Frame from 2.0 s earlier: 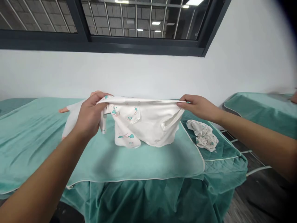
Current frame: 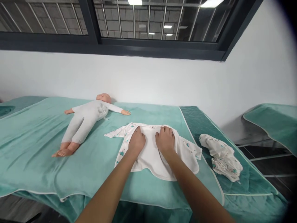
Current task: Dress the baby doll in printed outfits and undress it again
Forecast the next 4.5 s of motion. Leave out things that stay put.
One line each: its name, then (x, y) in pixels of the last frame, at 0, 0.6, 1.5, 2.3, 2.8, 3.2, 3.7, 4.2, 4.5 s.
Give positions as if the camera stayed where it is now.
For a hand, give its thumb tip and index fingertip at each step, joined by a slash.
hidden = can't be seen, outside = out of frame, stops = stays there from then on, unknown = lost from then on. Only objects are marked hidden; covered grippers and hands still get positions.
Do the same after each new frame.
white printed baby shirt: (152, 151) (151, 136) (152, 135) (152, 135) (152, 135) (149, 136) stops
left hand: (141, 133)/(141, 127) (144, 123)/(140, 119) (144, 121)/(140, 119) (144, 121)/(140, 119) (145, 123)/(141, 120) (120, 127)/(125, 121) (109, 124)/(115, 117) (108, 120)/(109, 117) (110, 122)/(112, 119)
right hand: (159, 132)/(160, 128) (156, 123)/(158, 117) (155, 123)/(158, 117) (155, 123)/(158, 118) (155, 123)/(158, 118) (156, 124)/(157, 119) (157, 125)/(155, 123) (138, 120)/(140, 118) (137, 120)/(137, 117)

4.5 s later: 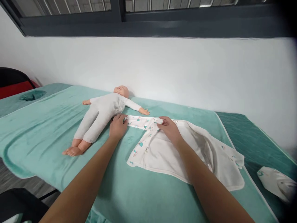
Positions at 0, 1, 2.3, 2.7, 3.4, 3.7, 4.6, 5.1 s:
white printed baby shirt: (171, 150) (177, 155) (178, 154) (176, 153) (188, 150) (188, 150) (187, 150) (177, 144)
left hand: (126, 120)/(128, 116) (140, 165)/(145, 157) (131, 157)/(128, 152) (149, 163)/(153, 159) (152, 160)/(155, 155) (153, 161)/(157, 157) (186, 153)/(184, 148) (195, 158)/(189, 144)
right hand: (158, 123)/(159, 118) (164, 128)/(160, 123) (166, 120)/(162, 115) (154, 133)/(153, 123) (157, 158)/(155, 142) (167, 187)/(157, 165) (230, 163)/(213, 153) (211, 144)/(212, 135)

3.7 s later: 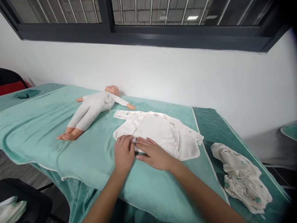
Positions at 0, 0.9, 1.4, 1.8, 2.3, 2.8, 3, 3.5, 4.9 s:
left hand: (131, 141)/(135, 138) (155, 133)/(155, 131) (163, 138)/(160, 128) (160, 135)/(159, 127) (161, 135)/(161, 128) (161, 134)/(161, 128) (161, 135)/(162, 128) (163, 136)/(163, 129) (188, 160)/(191, 160)
right hand: (138, 156)/(133, 143) (179, 135)/(172, 131) (180, 130)/(182, 124) (194, 131)/(200, 131) (201, 127)/(203, 129) (202, 123)/(204, 122) (191, 120)/(192, 118) (165, 125)/(166, 123) (169, 123)/(167, 118)

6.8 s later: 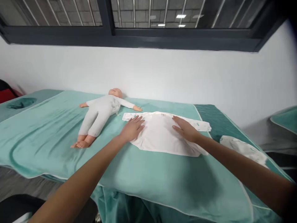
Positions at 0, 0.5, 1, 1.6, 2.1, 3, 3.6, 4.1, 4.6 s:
white printed baby shirt: (160, 133) (161, 138) (161, 138) (161, 138) (149, 136) (149, 135) (149, 135) (150, 134) (152, 132)
baby doll: (103, 109) (103, 110) (117, 110) (171, 127) (169, 128) (174, 129) (174, 130) (175, 128) (188, 125)
left hand: (144, 126)/(145, 122) (94, 111)/(93, 114) (110, 110)/(114, 114) (166, 127)/(166, 125) (150, 125)/(152, 124) (140, 117)/(140, 119) (141, 117)/(142, 118) (140, 117)/(138, 117) (142, 119)/(138, 120)
right hand: (173, 127)/(171, 119) (121, 97)/(126, 96) (124, 93)/(129, 93) (171, 103)/(174, 102) (151, 107)/(151, 104) (146, 115)/(149, 115) (148, 117)/(151, 116) (151, 111)/(152, 110) (189, 114)/(187, 116)

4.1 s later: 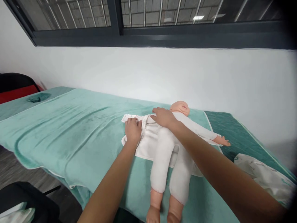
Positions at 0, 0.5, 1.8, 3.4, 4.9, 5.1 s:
white printed baby shirt: (148, 140) (151, 138) (163, 128) (160, 120) (190, 138) (186, 137)
baby doll: (173, 139) (188, 140) (188, 140) (165, 135) (161, 133) (162, 133)
left hand: (140, 120)/(138, 120) (141, 122)/(138, 123) (189, 133)/(188, 132) (193, 128)/(196, 125) (187, 126)/(190, 124) (185, 125)/(187, 120)
right hand: (152, 115)/(153, 113) (195, 122)/(194, 124) unknown

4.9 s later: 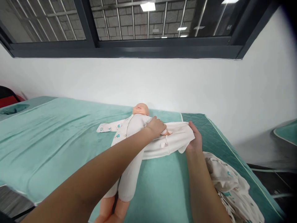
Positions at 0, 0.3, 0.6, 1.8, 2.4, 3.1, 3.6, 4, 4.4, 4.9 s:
white printed baby shirt: (160, 142) (160, 142) (149, 139) (140, 135) (135, 137) (137, 139) (134, 139) (134, 140) (134, 142) (140, 132)
baby doll: (132, 139) (133, 140) (133, 143) (132, 151) (132, 151) (132, 151) (132, 151) (132, 151) (132, 151) (138, 142)
left hand: (159, 131)/(162, 129) (157, 130)/(160, 125) (158, 121)/(157, 119) (130, 121)/(132, 118) (112, 164)/(116, 157) (113, 162)/(117, 160) (108, 166)/(113, 157) (104, 165)/(110, 158) (113, 142)/(119, 139) (129, 125)/(131, 125)

